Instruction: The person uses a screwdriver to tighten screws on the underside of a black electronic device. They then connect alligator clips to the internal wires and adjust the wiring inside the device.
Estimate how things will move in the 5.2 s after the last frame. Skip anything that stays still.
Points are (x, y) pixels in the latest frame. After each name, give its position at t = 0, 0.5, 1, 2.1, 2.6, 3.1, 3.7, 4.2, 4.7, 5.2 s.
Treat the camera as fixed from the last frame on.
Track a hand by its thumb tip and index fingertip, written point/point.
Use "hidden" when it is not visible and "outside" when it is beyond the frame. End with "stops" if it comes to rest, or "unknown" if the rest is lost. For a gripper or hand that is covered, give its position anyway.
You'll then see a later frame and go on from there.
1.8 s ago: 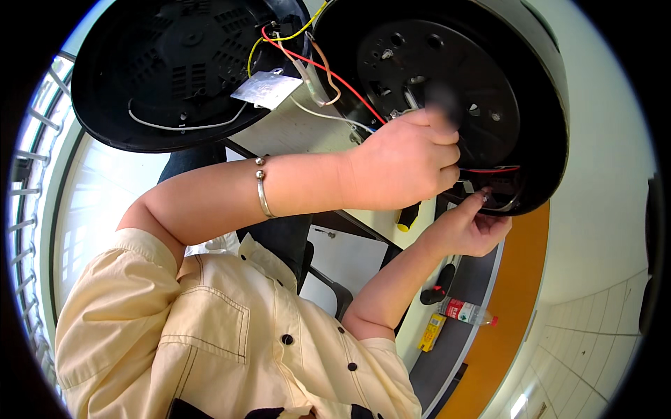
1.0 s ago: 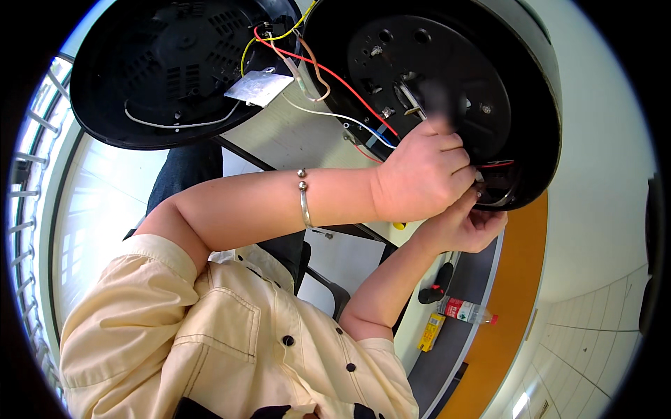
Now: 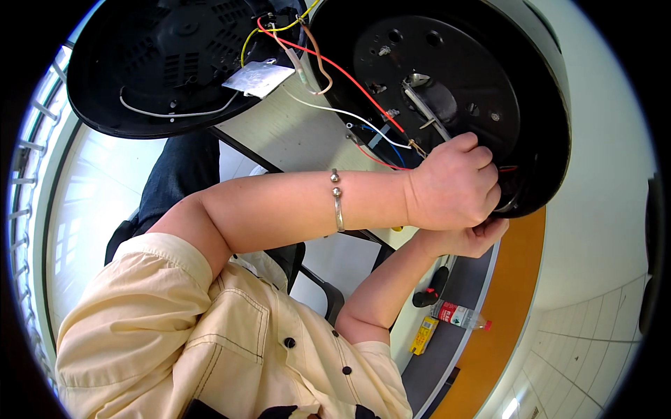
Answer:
left hand: (467, 210)/(473, 193) (469, 212)/(473, 195) (470, 214)/(474, 198) (468, 220)/(470, 196) (455, 223)/(463, 209) (465, 212)/(482, 200) (460, 207)/(466, 191) (433, 175)/(453, 165) (448, 188)/(470, 175) (456, 201)/(474, 181)
right hand: (496, 219)/(483, 202) (489, 206)/(487, 197) (491, 210)/(488, 194) (487, 201)/(486, 184) (489, 204)/(490, 187) (492, 204)/(493, 184) (481, 200)/(491, 188) (481, 188)/(499, 187) (479, 190)/(494, 189) (474, 193)/(495, 186)

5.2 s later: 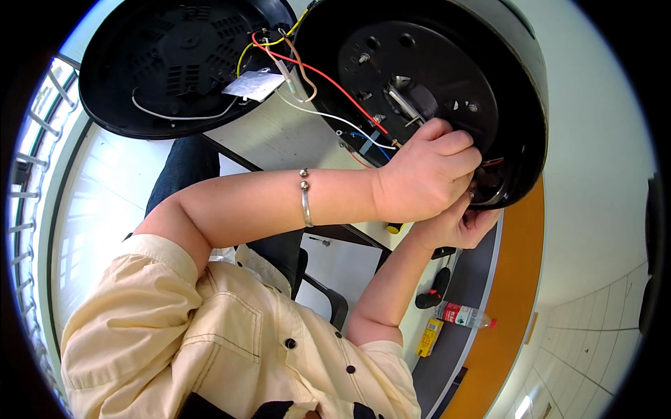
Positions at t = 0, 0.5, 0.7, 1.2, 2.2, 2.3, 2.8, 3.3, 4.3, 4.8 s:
left hand: (448, 195)/(465, 174) (459, 197)/(468, 180) (454, 195)/(467, 175) (439, 185)/(456, 165) (442, 185)/(462, 168) (441, 182)/(463, 166) (444, 178)/(464, 167) (450, 172)/(465, 165) (460, 181)/(473, 172) (457, 182)/(472, 174)
right hand: (466, 188)/(486, 179) (469, 185)/(483, 180) (467, 181)/(483, 177) (468, 178)/(483, 178) (441, 178)/(496, 174) (439, 175)/(495, 172) (449, 177)/(490, 174) (473, 172)/(496, 177) (471, 177)/(492, 176) (466, 178)/(497, 188)

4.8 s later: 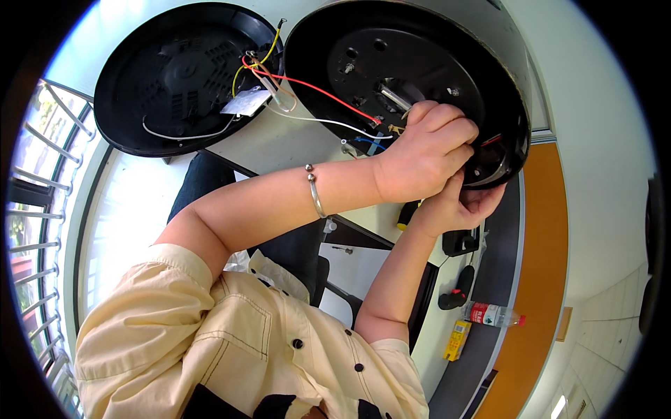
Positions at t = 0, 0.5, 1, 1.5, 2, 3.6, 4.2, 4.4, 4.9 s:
black rice cooker body: (407, 87) (408, 76) (408, 74) (407, 73) (409, 72) (412, 74) (408, 66) (395, 67) (401, 77)
round black plastic base cover: (189, 80) (189, 80) (189, 80) (189, 80) (189, 80) (198, 63) (204, 61) stops
left hand: (455, 167)/(468, 155) (456, 161)/(468, 151) (455, 161)/(470, 152) (444, 167)/(467, 149) (368, 132)/(371, 113) (222, 132)/(249, 118) (280, 130)/(299, 108) (384, 180)/(414, 162) (416, 175)/(426, 154)
right hand: (465, 163)/(501, 169) (475, 159)/(496, 161) (476, 157)/(492, 157) (478, 155)/(493, 157) (481, 157)/(496, 165) (466, 161)/(496, 159) (458, 167)/(495, 164) (466, 159)/(495, 162) (474, 156)/(493, 164)

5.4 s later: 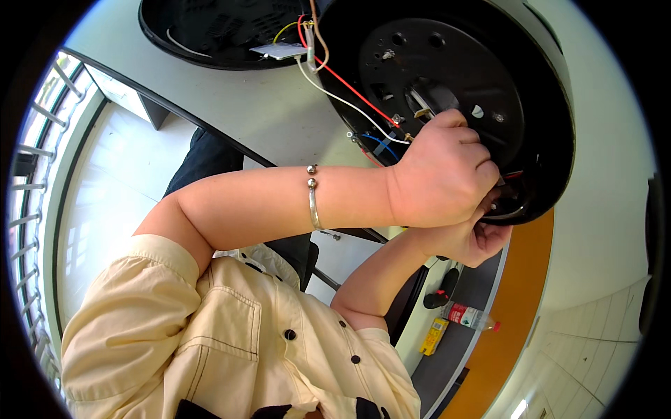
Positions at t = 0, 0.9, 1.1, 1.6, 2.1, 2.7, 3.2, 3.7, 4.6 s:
black rice cooker body: (448, 96) (486, 93) (448, 103) (455, 107) (451, 111) (448, 110) (448, 106) stops
left hand: (472, 194)/(481, 179) (477, 168)/(481, 173) (475, 196)/(481, 192) (475, 209)/(479, 198) (474, 222)/(480, 208) (490, 230)/(477, 216) (492, 224)/(485, 215) (484, 212)/(501, 193) (493, 223)/(494, 211)
right hand: (490, 192)/(504, 197) (480, 198)/(506, 200) (489, 219)/(502, 206) (497, 221)/(506, 209) (494, 220)/(492, 210) (490, 219)/(494, 211) (488, 210)/(499, 209) (487, 202)/(505, 211) (500, 228)/(501, 206)

